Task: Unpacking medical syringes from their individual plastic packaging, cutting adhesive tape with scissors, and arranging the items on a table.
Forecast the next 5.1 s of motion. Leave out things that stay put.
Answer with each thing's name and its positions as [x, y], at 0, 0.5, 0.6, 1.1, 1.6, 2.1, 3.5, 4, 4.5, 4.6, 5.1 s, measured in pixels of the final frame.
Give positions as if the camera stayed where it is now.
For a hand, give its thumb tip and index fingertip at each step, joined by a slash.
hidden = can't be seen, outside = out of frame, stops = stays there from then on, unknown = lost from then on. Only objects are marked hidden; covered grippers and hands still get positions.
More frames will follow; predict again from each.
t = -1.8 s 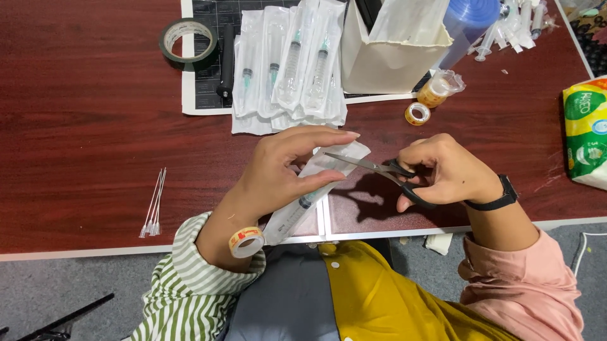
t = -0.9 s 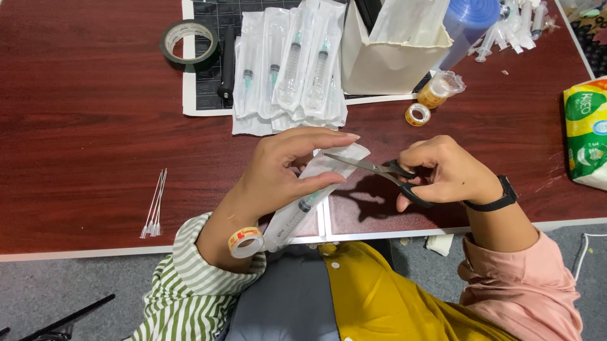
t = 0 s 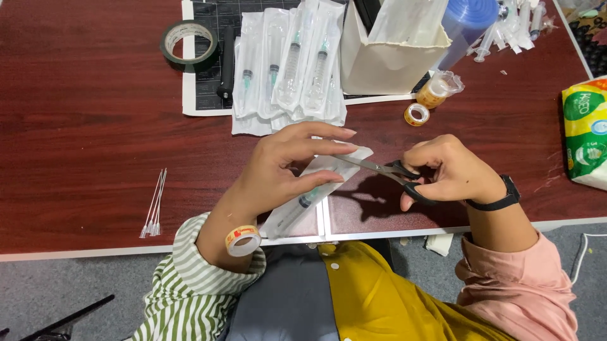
white syringe wrapper: [311, 194] [311, 201] [312, 201] [312, 203] [310, 206] [310, 205] [308, 207] stops
clear syringe with capped green needle: [305, 201] [307, 207] [307, 208] [308, 210] [306, 212] [306, 212] [303, 214] [302, 214] [304, 215] stops
left hand: [343, 176]/[353, 150] [343, 179]/[351, 144] [344, 180]/[350, 144] [346, 183]/[353, 149] [347, 185]/[354, 151] [346, 184]/[352, 149] [345, 185]/[351, 150] [345, 188]/[351, 151] [342, 180]/[350, 151] [341, 181]/[351, 151] [345, 184]/[354, 153]
right hand: [412, 183]/[430, 183] [406, 188]/[428, 183] [403, 189]/[428, 183] [394, 201]/[423, 181] [387, 207]/[411, 184] [388, 206]/[417, 183] [389, 199]/[421, 181] [394, 191]/[422, 182] [401, 187]/[422, 183] [400, 188]/[420, 183] [389, 204]/[422, 184]

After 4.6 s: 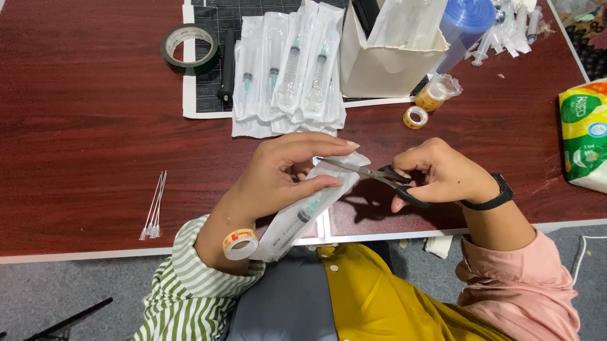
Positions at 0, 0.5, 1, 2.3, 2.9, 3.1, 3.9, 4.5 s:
black-handled scissors: [379, 175] [379, 178] [378, 178] [384, 185] [380, 189] stops
clear syringe with capped green needle: [304, 216] [307, 218] [308, 219] [305, 222] [309, 224] stops
left hand: [341, 182]/[351, 152] [345, 185]/[354, 154] [345, 186]/[354, 156] [342, 187]/[350, 156] [347, 192]/[356, 158] [349, 194]/[357, 159] [346, 193]/[351, 152] [351, 197]/[357, 156]
right hand: [400, 189]/[420, 184] [389, 205]/[422, 185] [389, 211]/[419, 185] [398, 219]/[403, 202] [390, 223]/[396, 204] [398, 223]/[402, 199] [386, 226]/[386, 208] [389, 228]/[382, 209]

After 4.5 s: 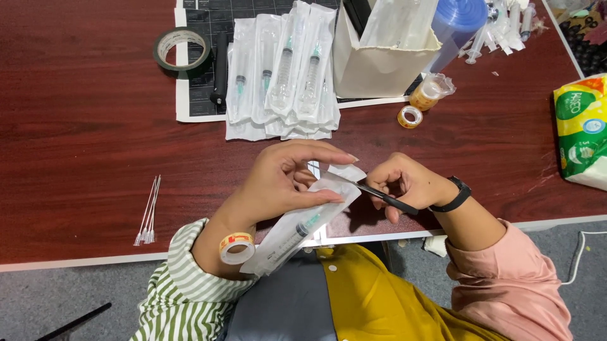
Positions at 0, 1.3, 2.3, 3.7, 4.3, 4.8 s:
black-handled scissors: [373, 191] [369, 186] [382, 155] [357, 160] stops
white syringe wrapper: [302, 222] [296, 222] [299, 192] [306, 163] [303, 160] [314, 156]
clear syringe with capped green needle: [303, 229] [297, 225] [301, 194] [307, 165] [303, 153] [309, 154]
small white wrapper end strip: [347, 173] [343, 163] [308, 120] [298, 91] [281, 85] [304, 88]
left hand: [343, 198]/[348, 157] [335, 193]/[338, 147] [308, 146]/[296, 108] [314, 135]/[282, 86] [305, 134]/[264, 85] [323, 149]/[286, 89]
right hand: [383, 228]/[377, 209] [373, 223]/[379, 202] [391, 174]/[402, 171] [313, 200]/[318, 163] [304, 213]/[305, 194] [307, 208]/[309, 196]

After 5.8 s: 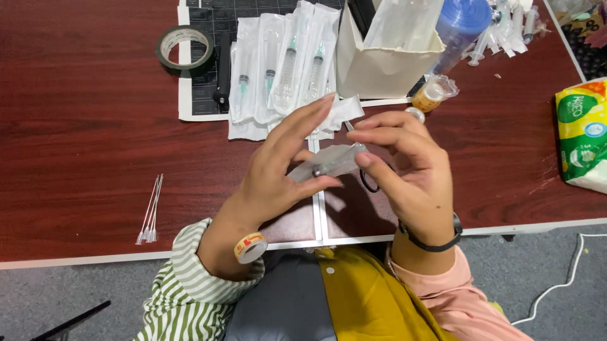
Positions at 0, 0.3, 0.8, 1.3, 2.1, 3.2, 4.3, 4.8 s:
white syringe wrapper: [325, 165] [314, 176] [310, 176] [304, 180] [301, 176] [299, 170] [316, 167] [312, 167]
clear syringe with capped green needle: [322, 170] [323, 172] [345, 155] [356, 141] [458, 104] [346, 161] stops
small white wrapper end strip: [345, 110] [340, 114] [336, 113] [334, 114] [326, 111] [358, 128] [358, 139] [358, 136]
left hand: [342, 180]/[329, 107] [334, 196]/[326, 108] [330, 189]/[324, 108] [330, 190]/[323, 106] [326, 181]/[313, 100] [323, 167]/[307, 93] [332, 182]/[329, 109] [334, 178]/[331, 109]
right hand: [359, 153]/[354, 137] [366, 137]/[365, 133] [366, 142]/[369, 114] [374, 142]/[369, 120] [478, 107]/[489, 83] [365, 146]/[373, 137] [375, 129]/[386, 126] [376, 125]/[388, 125]

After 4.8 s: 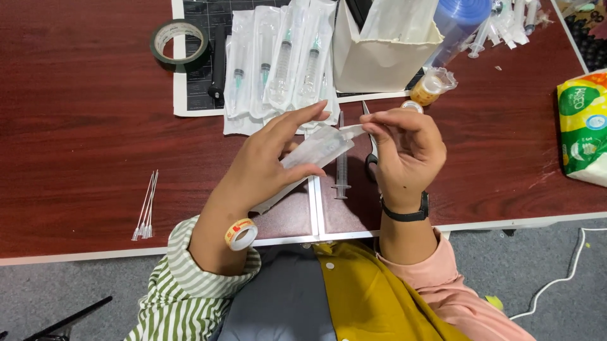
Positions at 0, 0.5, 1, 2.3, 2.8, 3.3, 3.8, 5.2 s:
white syringe wrapper: [305, 163] [305, 159] [315, 154] hidden hidden hidden hidden hidden
clear syringe with capped green needle: [341, 158] [341, 158] [341, 158] [341, 158] [341, 158] [341, 158] [349, 149] [351, 115]
small white wrapper end strip: [352, 131] [352, 133] [343, 141] hidden hidden hidden hidden hidden
left hand: [328, 174]/[323, 103] [323, 170]/[315, 98] [325, 173]/[318, 105] [321, 159]/[297, 91] [320, 156]/[298, 94] [323, 149]/[307, 96] [328, 143]/[320, 112] [347, 137]/[344, 111]
right hand: [369, 120]/[382, 120] [371, 115]/[375, 113] [353, 125]/[364, 121] unknown

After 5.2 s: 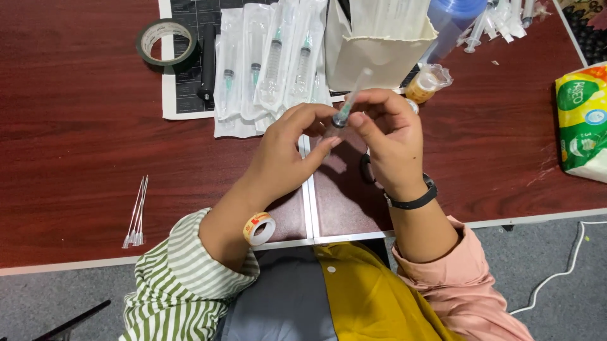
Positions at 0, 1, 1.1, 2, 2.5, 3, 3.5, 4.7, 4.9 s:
clear syringe with capped green needle: [340, 119] [343, 124] [344, 127] [344, 133] [341, 134] stops
left hand: [338, 140]/[335, 113] [347, 143]/[341, 122] [347, 143]/[342, 125] [345, 145]/[347, 134] [344, 152]/[333, 135] [347, 149]/[325, 137] [348, 145]/[341, 132] [346, 144]/[342, 127] [343, 139]/[340, 125]
right hand: [352, 113]/[354, 99] [358, 105]/[361, 105] [357, 107]/[360, 106] [359, 117]/[358, 115] [356, 121]/[355, 118] [352, 124]/[353, 121] [358, 118]/[356, 111] [361, 106]/[360, 102] [361, 106]/[355, 101]

